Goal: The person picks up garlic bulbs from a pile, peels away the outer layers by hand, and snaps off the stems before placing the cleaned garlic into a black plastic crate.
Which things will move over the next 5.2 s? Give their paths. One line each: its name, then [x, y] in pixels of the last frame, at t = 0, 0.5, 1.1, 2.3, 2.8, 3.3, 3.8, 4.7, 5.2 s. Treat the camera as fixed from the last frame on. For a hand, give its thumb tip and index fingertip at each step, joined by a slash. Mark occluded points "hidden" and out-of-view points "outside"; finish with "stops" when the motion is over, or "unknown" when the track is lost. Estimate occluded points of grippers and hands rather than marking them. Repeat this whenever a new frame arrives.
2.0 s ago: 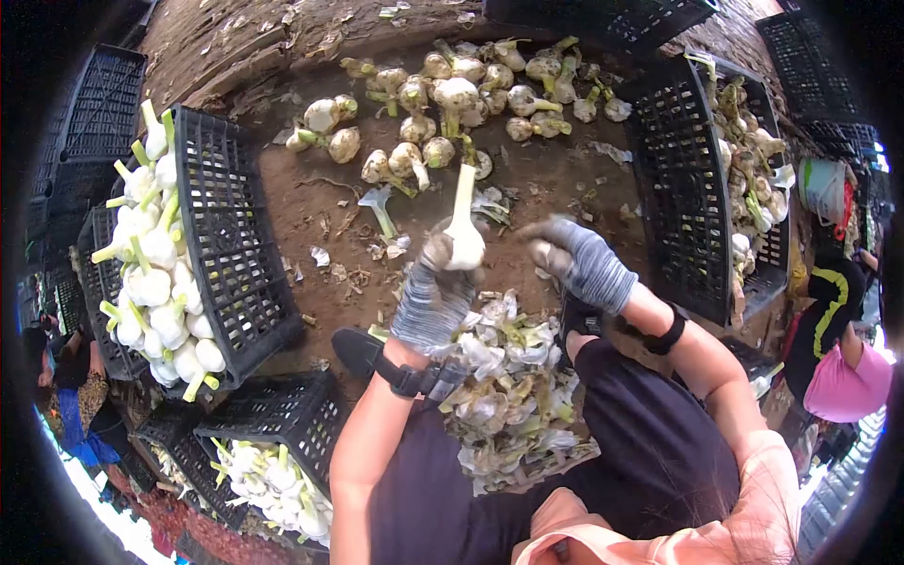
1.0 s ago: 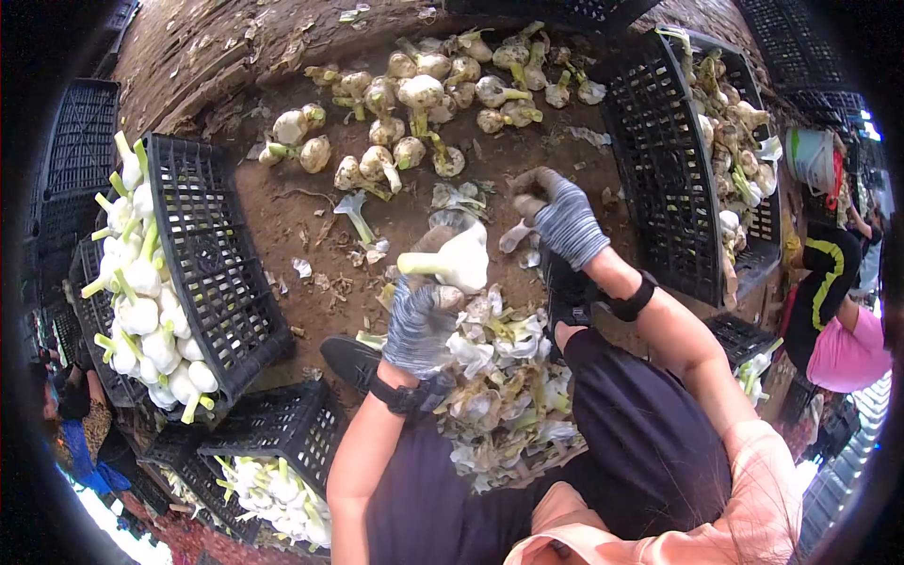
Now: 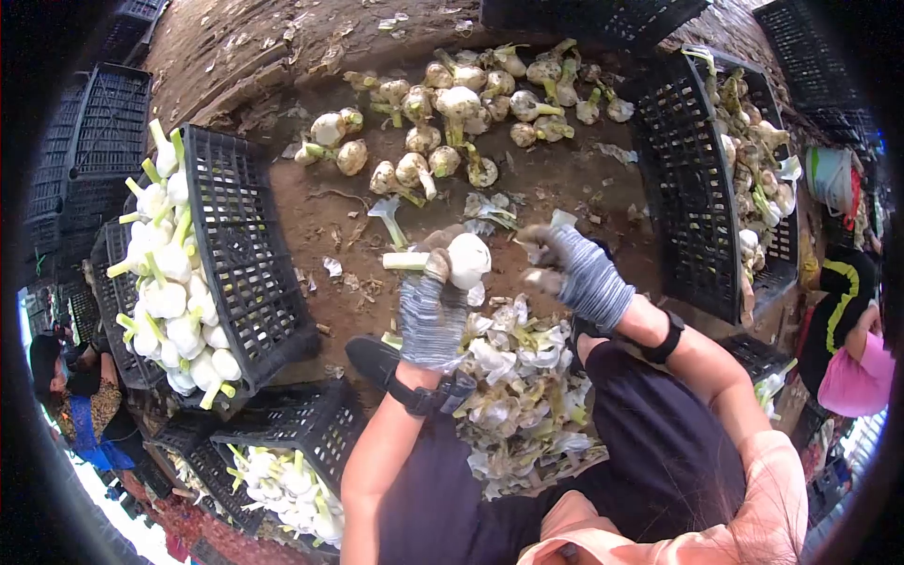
white garlic bulb with long stem: [466, 258] [463, 262] [268, 433] hidden hidden hidden hidden hidden hidden
garlic bulb with green stem: [482, 172] [482, 172] [482, 172] [482, 172] [460, 245] [462, 257] [446, 261] [474, 265] [479, 278]
left hand: [437, 256]/[451, 235] [427, 255]/[449, 235] [246, 426]/[249, 410] [223, 292]/[185, 254] [486, 268]/[447, 218] [481, 281]/[454, 230] [406, 243]/[454, 257] [507, 282]/[460, 232] [445, 253]/[487, 262]
right hand: [527, 280]/[524, 241] [519, 261]/[516, 235] [529, 242]/[516, 231] [482, 173]/[493, 144] [471, 220]/[473, 215] [474, 237]/[480, 220] [487, 283]/[473, 262] [488, 250]/[486, 245] [501, 277]/[490, 260]

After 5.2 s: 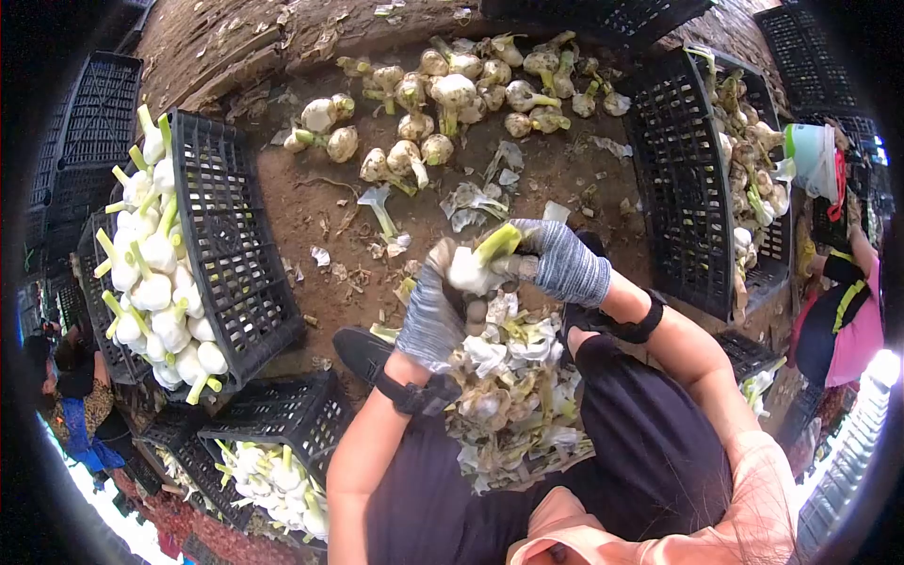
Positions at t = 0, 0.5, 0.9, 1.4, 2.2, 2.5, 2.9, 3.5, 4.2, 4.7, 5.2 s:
left hand: [438, 242]/[481, 252] [482, 273]/[449, 229] [463, 286]/[455, 235] [474, 286]/[460, 239] [473, 282]/[459, 246] [470, 276]/[462, 236] [451, 261]/[454, 237] [453, 258]/[458, 238] [450, 259]/[455, 248] stops
right hand: [496, 268]/[485, 251] [496, 253]/[485, 248] [526, 227]/[527, 199] [497, 251]/[488, 232] [518, 225]/[519, 203] [496, 258]/[492, 234] [517, 239]/[512, 225] [491, 253]/[490, 234] [488, 272]/[483, 238] [492, 267]/[487, 243] [491, 265]/[494, 265]

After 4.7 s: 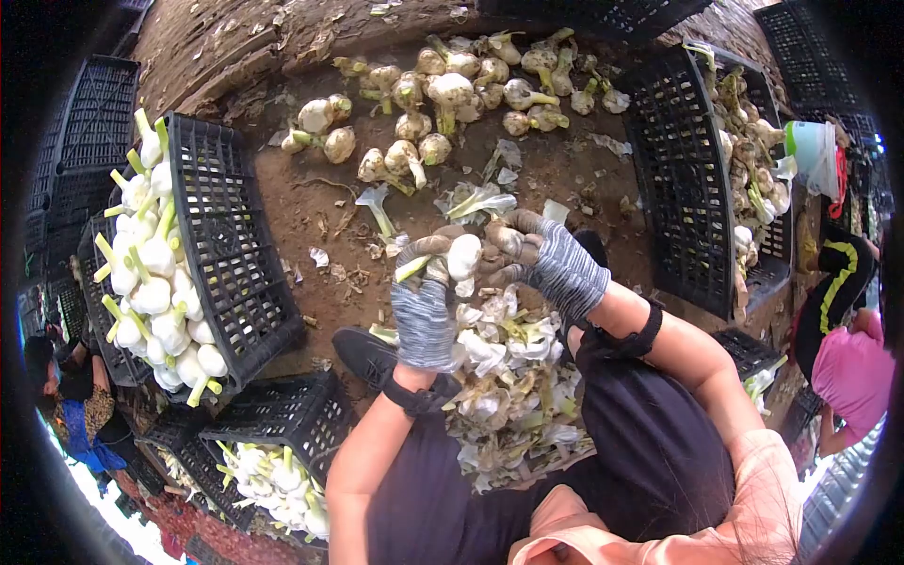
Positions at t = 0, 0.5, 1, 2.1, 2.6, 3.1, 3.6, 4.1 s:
garlic bulb with green stem: [462, 256] [465, 254] [466, 255] [443, 291] [443, 271] [438, 286] [438, 323] [434, 298]
small garlic bulb with stem: [516, 121] [516, 121] [516, 121] [516, 121] [462, 212] [456, 249] [447, 274] [453, 260]
left hand: [446, 258]/[448, 245] [446, 258]/[448, 245] [448, 259]/[450, 243] [416, 256]/[433, 257] [482, 253]/[436, 203] [484, 269]/[458, 222] [423, 242]/[482, 255] [469, 278]/[456, 233]
right hand: [489, 268]/[484, 244] [489, 265]/[493, 266] [485, 246]/[477, 234] [532, 155]/[543, 142] [492, 178]/[494, 175] [476, 227]/[480, 212] [492, 262]/[475, 235] [495, 239]/[482, 222]

